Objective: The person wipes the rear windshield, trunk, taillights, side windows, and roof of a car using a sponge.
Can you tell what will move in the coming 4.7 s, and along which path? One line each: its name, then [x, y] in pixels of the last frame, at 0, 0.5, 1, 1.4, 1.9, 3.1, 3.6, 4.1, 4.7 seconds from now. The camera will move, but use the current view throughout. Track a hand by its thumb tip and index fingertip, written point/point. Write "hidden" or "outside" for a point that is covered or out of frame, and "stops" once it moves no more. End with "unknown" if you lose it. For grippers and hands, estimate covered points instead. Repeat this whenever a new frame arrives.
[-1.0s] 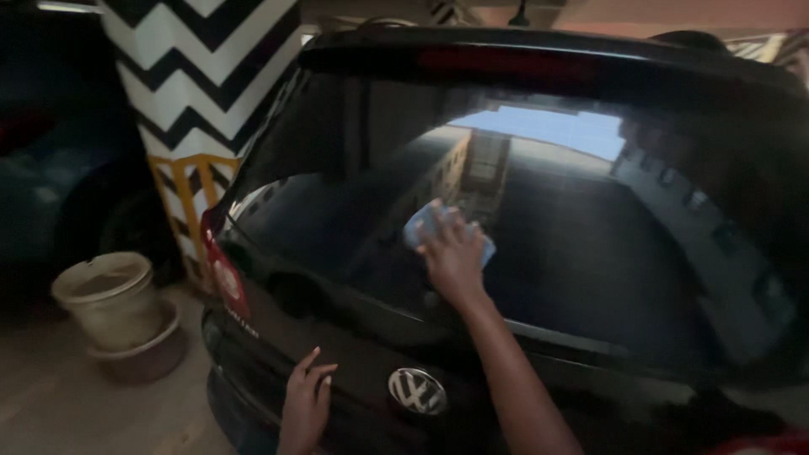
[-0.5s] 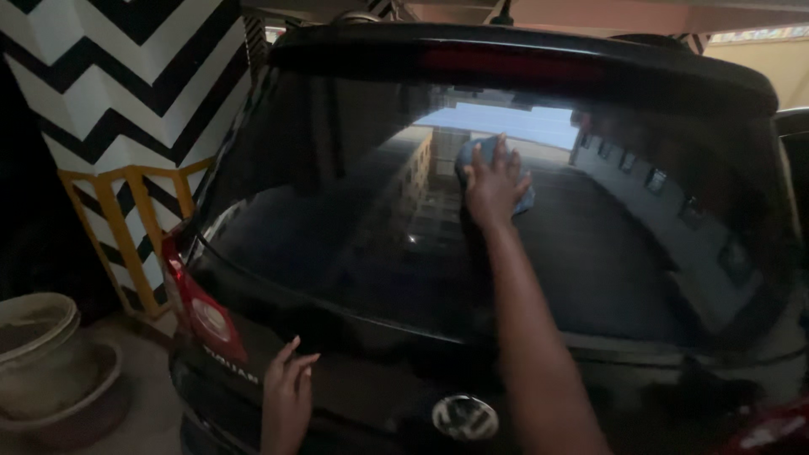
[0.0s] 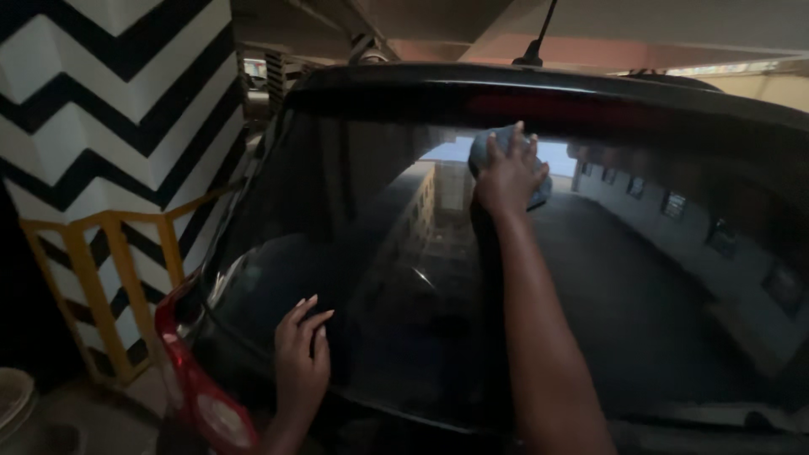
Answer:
blue sponge: [508, 167] [434, 152] [333, 188] [312, 284] [376, 269] [329, 230] [357, 218] [350, 168] [295, 94]
left hand: [322, 330]/[328, 318] [322, 268]/[330, 256] [289, 240]/[292, 226] [267, 241]/[274, 230] [278, 249]/[286, 240] [235, 294]/[237, 269] [242, 307]/[254, 284] [239, 244]/[250, 247] [301, 114]/[306, 106]
right hand: [484, 176]/[491, 138] [419, 166]/[414, 131] [317, 209]/[313, 176] [292, 307]/[285, 275] [347, 277]/[366, 246] [311, 233]/[320, 210] [346, 212]/[360, 190] [340, 180]/[350, 146] [296, 121]/[292, 90]

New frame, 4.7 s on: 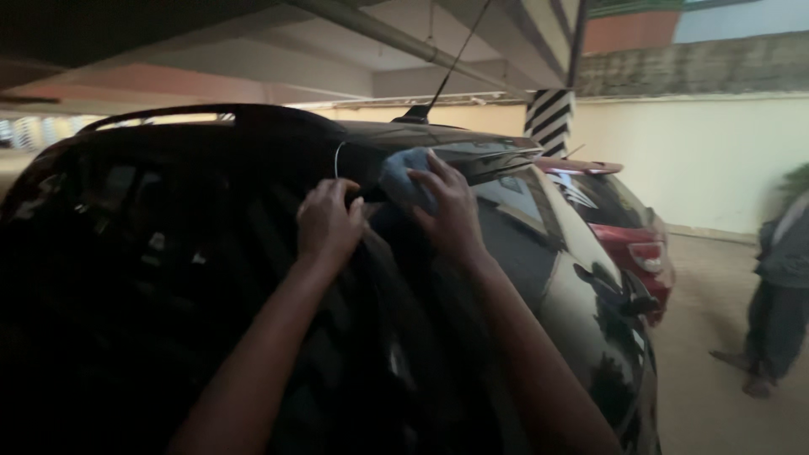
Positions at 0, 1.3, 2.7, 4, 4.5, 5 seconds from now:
blue sponge: [411, 177] [403, 152] [343, 153] [236, 163] [354, 155] [253, 129]
left hand: [358, 197]/[351, 187] [335, 176]/[328, 148] [308, 176]/[300, 147] [207, 193]/[182, 156] [213, 197]/[196, 161] [168, 177]/[153, 149]
right hand: [408, 205]/[409, 173] [399, 159]/[399, 143] [327, 175]/[323, 145] [217, 188]/[216, 166] [328, 166]/[335, 142] [218, 132]/[238, 116]

